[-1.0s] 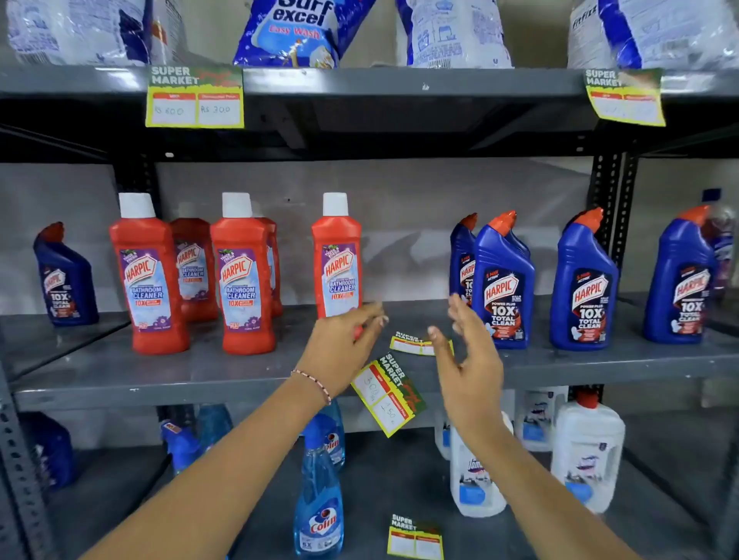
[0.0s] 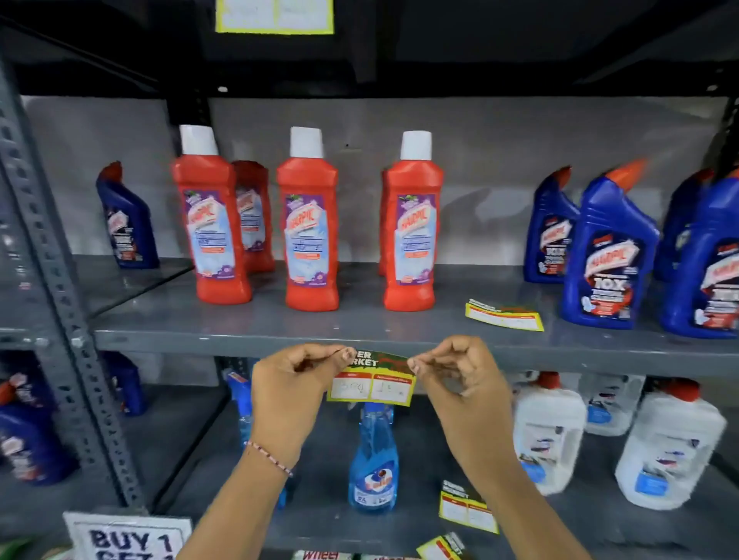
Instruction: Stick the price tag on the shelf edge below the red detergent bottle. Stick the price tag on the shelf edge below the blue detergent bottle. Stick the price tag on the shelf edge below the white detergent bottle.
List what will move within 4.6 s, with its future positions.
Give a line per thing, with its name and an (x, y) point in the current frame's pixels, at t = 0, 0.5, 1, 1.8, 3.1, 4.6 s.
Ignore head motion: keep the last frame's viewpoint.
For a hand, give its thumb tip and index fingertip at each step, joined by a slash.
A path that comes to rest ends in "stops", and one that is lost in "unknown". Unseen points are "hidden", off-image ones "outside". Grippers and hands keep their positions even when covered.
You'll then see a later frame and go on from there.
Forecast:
yellow supermarket price tag: (372, 379) (285, 365) (291, 368) stops
yellow supermarket price tag: (505, 315) (505, 315) (505, 315) (498, 309) (720, 383) (702, 385)
left hand: (350, 355)/(348, 351) (256, 345)/(248, 343) (262, 330)/(270, 311) (466, 309)/(486, 286) (716, 383)/(717, 353) (458, 484)/(451, 481)
right hand: (416, 365)/(435, 357) (313, 344)/(331, 342) (352, 341)/(339, 331) (508, 320)/(514, 290) outside (491, 521)/(490, 487)

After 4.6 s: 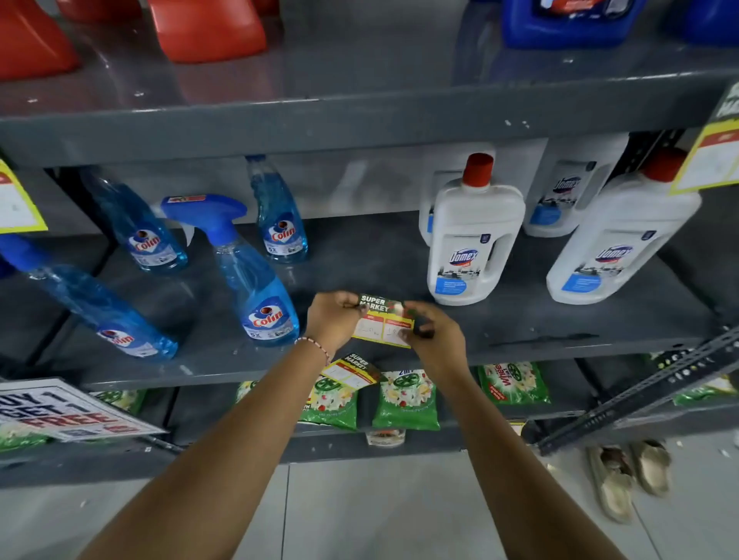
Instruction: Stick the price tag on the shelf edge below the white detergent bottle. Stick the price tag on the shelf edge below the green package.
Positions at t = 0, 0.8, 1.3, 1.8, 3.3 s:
yellow supermarket price tag: (385, 322) (523, 369) (527, 372) stops
yellow supermarket price tag: (352, 372) (352, 372) (352, 372) (373, 374) (218, 394)
left hand: (367, 309)/(362, 306) (519, 360)/(510, 379) (511, 354)/(494, 377) (354, 367)/(358, 369) (167, 381)/(166, 391)
right hand: (401, 339)/(405, 307) (548, 365)/(548, 357) (555, 352)/(573, 360) (424, 372)/(424, 361) (229, 378)/(259, 391)

